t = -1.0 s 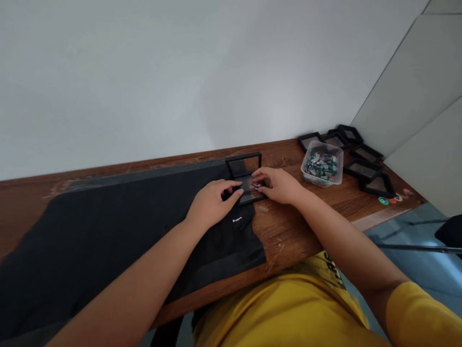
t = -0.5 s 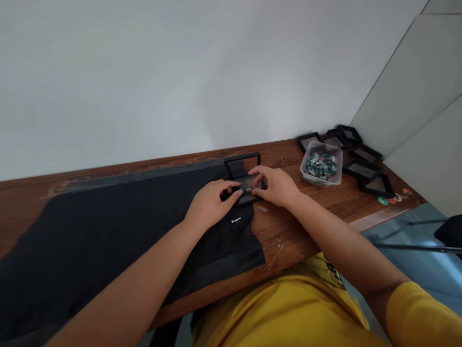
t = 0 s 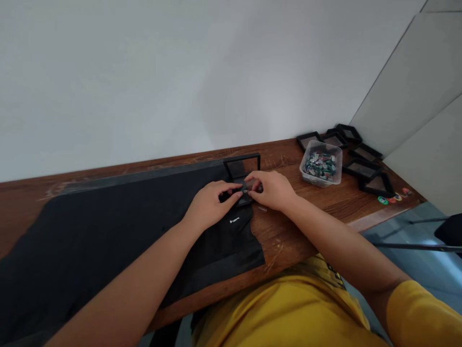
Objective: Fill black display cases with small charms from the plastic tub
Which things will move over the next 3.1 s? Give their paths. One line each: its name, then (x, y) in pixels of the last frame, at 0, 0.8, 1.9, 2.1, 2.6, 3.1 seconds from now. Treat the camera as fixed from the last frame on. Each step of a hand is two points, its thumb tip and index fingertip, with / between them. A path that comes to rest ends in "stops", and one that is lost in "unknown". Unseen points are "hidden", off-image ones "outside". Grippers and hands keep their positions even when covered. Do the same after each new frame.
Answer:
left hand: (241, 191)/(242, 187) (241, 190)/(240, 186) (240, 188)/(240, 177) (239, 186)/(240, 181) (236, 184)/(236, 176) (246, 187)/(242, 181)
right hand: (251, 192)/(245, 183) (260, 186)/(250, 177) (255, 184)/(250, 173) (253, 186)/(247, 171) (254, 186)/(252, 178) (252, 186)/(248, 178)

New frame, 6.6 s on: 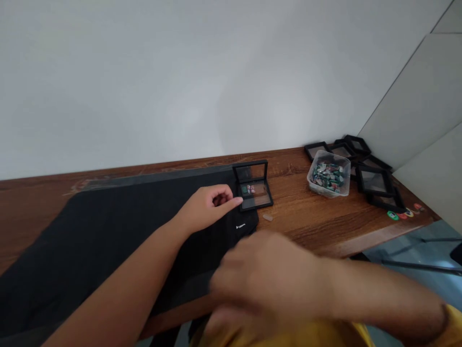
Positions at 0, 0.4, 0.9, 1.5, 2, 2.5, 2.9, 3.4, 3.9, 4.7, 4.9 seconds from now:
translucent beige oval charm: (267, 217) (267, 214) (260, 193) (258, 184) (257, 184) (257, 185) (256, 185) (255, 186) (254, 186) (258, 185) (258, 185)
left hand: (243, 201)/(228, 207) (241, 232)/(238, 230) (243, 226)/(238, 225) (242, 222)/(241, 218) (245, 217)/(241, 215) (245, 219)/(241, 216) (244, 223)/(241, 216) (245, 221)/(240, 216) (244, 219)/(238, 216) stops
right hand: (227, 281)/(242, 271) (267, 218)/(268, 214) (266, 194)/(266, 198) (264, 181)/(255, 182) (264, 183)/(254, 184) (262, 182)/(252, 180) (263, 184)/(256, 179) (258, 187)/(255, 178) (259, 187)/(253, 181) (323, 172)/(318, 165) (319, 177)/(315, 169)

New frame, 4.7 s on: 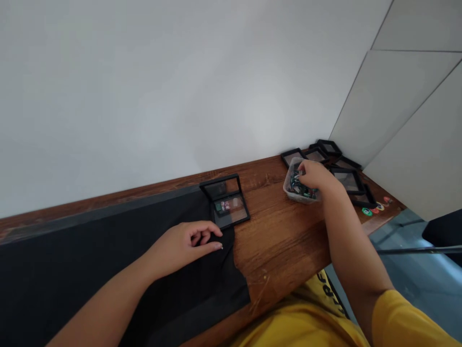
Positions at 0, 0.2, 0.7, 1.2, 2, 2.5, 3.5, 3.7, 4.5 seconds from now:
pale pink charm with silver gems: hidden hidden hidden (300, 165) (229, 216) (224, 227) (206, 210) (206, 209) (225, 222)
dark green charm: hidden hidden hidden hidden (227, 212) (222, 219) (252, 197) hidden hidden
left hand: (221, 243)/(216, 239) (222, 242)/(215, 238) (223, 241)/(216, 238) (223, 239)/(216, 239) (228, 227)/(223, 225) (227, 226)/(219, 226) (204, 217)/(202, 218) (203, 216)/(200, 211) (219, 223)/(217, 218)
right hand: (302, 177)/(297, 171) (299, 182)/(294, 174) (298, 172)/(296, 174) (301, 163)/(300, 165) (228, 215)/(227, 209) (221, 220)/(221, 216) (254, 197)/(251, 199) (259, 201)/(253, 197) (223, 230)/(225, 230)

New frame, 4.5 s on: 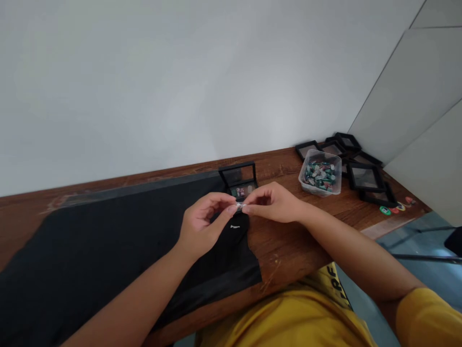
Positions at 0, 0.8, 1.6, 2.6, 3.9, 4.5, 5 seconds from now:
pale pink charm with silver gems: (240, 206) (241, 209) (243, 207) (244, 217) (260, 230) (258, 230) (237, 202)
left hand: (235, 206)/(233, 202) (241, 206)/(235, 201) (244, 212)/(245, 205) (246, 215)/(250, 208) (260, 236)/(265, 227) (261, 234)/(259, 226) (240, 203)/(235, 198)
right hand: (239, 213)/(240, 214) (238, 222)/(240, 225) (243, 212)/(245, 219) (245, 213)/(249, 218) (257, 176)/(262, 186) (250, 185)/(256, 193) (240, 205)/(244, 202)

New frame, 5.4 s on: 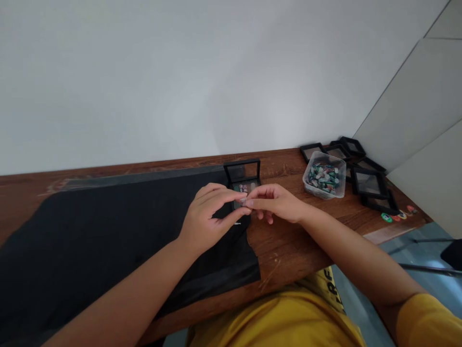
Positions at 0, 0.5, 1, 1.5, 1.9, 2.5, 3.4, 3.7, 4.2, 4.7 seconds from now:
pale pink charm with silver gems: (245, 203) (245, 201) (246, 200) (245, 201) (243, 199) (244, 204) (251, 207) (250, 210) (250, 214) (247, 210)
left hand: (247, 203)/(245, 198) (245, 201)/(249, 198) (244, 199)/(247, 201) (243, 201)/(246, 201) (240, 199)/(244, 197) (237, 199)/(248, 189) (247, 208)/(245, 212) (248, 211)/(248, 201) (250, 217)/(253, 209) (246, 210)/(250, 209)
right hand: (240, 207)/(246, 208) (239, 202)/(246, 206) (239, 202)/(248, 204) (241, 202)/(248, 205) (240, 202)/(247, 208) (237, 205)/(247, 212) (242, 211)/(241, 216) (244, 215)/(229, 217) (241, 218)/(243, 221) (236, 217)/(241, 222)

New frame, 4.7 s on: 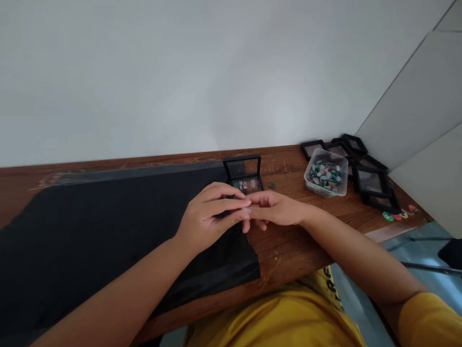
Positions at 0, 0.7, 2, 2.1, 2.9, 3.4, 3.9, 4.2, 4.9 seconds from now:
pale pink charm with silver gems: (248, 207) (245, 204) (247, 197) (246, 194) (261, 180) (261, 179) (262, 173) (259, 178) (257, 181)
left hand: (246, 208)/(250, 206) (247, 206)/(246, 198) (243, 202)/(246, 190) (242, 200)/(242, 184) (237, 196)/(235, 187) (237, 195)/(236, 186) (237, 194)/(237, 188) stops
right hand: (236, 215)/(241, 220) (245, 209)/(237, 211) (241, 203)/(242, 206) (243, 196)/(246, 200) (260, 179)/(260, 185) (261, 176)/(261, 183) (262, 171)/(260, 178) (259, 176)/(259, 184) (258, 179)/(260, 181)

